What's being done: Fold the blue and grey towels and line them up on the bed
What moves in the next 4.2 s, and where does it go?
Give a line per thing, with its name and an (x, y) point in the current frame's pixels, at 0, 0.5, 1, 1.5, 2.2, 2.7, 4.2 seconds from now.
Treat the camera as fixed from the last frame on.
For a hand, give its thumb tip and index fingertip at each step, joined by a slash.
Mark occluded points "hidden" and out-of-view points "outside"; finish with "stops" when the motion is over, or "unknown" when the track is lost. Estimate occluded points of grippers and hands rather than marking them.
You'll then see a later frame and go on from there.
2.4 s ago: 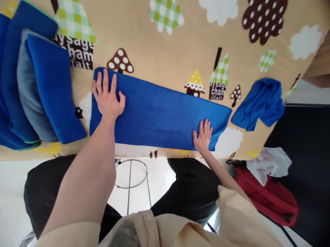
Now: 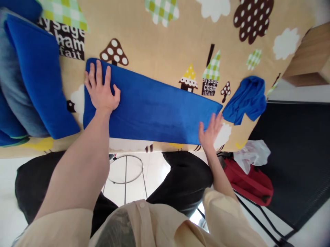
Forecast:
left hand: (120, 87)/(110, 70) (119, 87)/(110, 65) (159, 126)/(159, 113) (100, 124)/(88, 112) (100, 127)/(90, 111) (102, 127)/(92, 111) (176, 83)/(176, 82)
right hand: (200, 124)/(212, 115) (169, 97)/(178, 87) (169, 98)/(177, 88) (169, 100)/(177, 89) (169, 100)/(177, 91) (62, 67)/(49, 52) (159, 139)/(159, 142)

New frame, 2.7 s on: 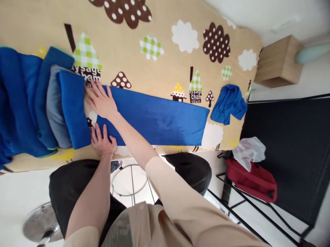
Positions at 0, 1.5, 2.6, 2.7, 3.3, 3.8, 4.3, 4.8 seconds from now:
blue towel: (157, 120) (157, 120) (161, 120) (161, 119) (174, 128) (244, 170) (237, 238) (172, 189)
left hand: (114, 138)/(105, 126) (170, 97)/(169, 96) (172, 99)/(172, 96) (173, 98)/(173, 95) (211, 89)/(209, 87) unknown
right hand: (89, 97)/(82, 89) (162, 144)/(162, 146) (162, 147)/(162, 147) (163, 148)/(162, 147) (197, 168)/(190, 167) outside outside (269, 225)/(263, 208)

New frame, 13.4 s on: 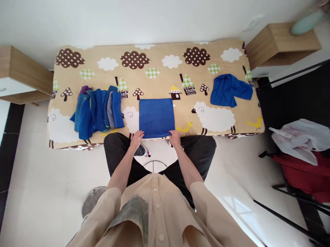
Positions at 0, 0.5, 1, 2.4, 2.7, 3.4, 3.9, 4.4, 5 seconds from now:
left hand: (141, 138)/(146, 137) (140, 137)/(145, 134) (141, 131)/(142, 130) (140, 130)/(140, 131) (138, 130)/(138, 130) (143, 137)/(145, 129) (141, 135)/(145, 131) (140, 141)/(144, 137) (140, 133)/(140, 132)
right hand: (172, 136)/(168, 132) (175, 135)/(170, 130) (172, 131)/(171, 129) (175, 128)/(176, 129) (181, 127)/(181, 127) (171, 136)/(170, 128) (175, 133)/(171, 128) (177, 138)/(173, 134) (175, 129)/(175, 130)

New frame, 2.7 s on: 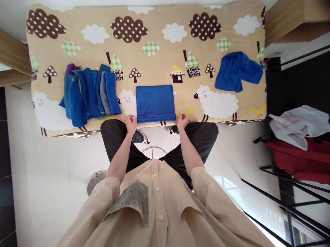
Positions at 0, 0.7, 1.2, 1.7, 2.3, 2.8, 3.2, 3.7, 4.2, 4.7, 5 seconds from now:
left hand: (136, 117)/(135, 116) (141, 124)/(143, 116) (138, 122)/(143, 117) (137, 128)/(142, 124) (137, 120)/(137, 119) (136, 119)/(137, 119) (136, 118)/(137, 119) (135, 120)/(136, 119) (145, 126)/(147, 117) (142, 122)/(146, 115) (141, 119)/(146, 114)
right hand: (181, 114)/(181, 113) (170, 123)/(169, 114) (174, 119)/(170, 115) (176, 125)/(173, 120) (175, 115)/(174, 116) (176, 116)/(176, 118) (175, 117)/(176, 118) (176, 117)/(176, 118) (170, 125)/(168, 118) (172, 121)/(169, 113) (173, 117)/(168, 113)

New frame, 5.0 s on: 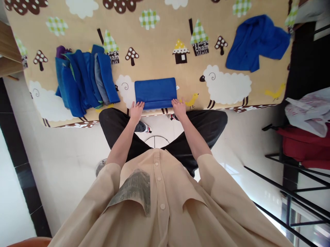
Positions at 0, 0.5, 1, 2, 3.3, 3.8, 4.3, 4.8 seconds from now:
blue towel: (156, 93) (157, 102) (156, 99) (156, 99) (156, 106) (156, 103) stops
left hand: (140, 107)/(146, 102) (139, 117)/(144, 111) (140, 106)/(138, 104) (139, 109)/(138, 100) (137, 117)/(143, 110) (139, 105)/(136, 102) (136, 102)/(136, 102) (143, 113)/(145, 102)
right hand: (175, 104)/(170, 100) (176, 113)/(172, 110) (174, 102)/(175, 101) (176, 105)/(177, 96) (176, 112)/(170, 107) (174, 100)/(174, 100) unknown

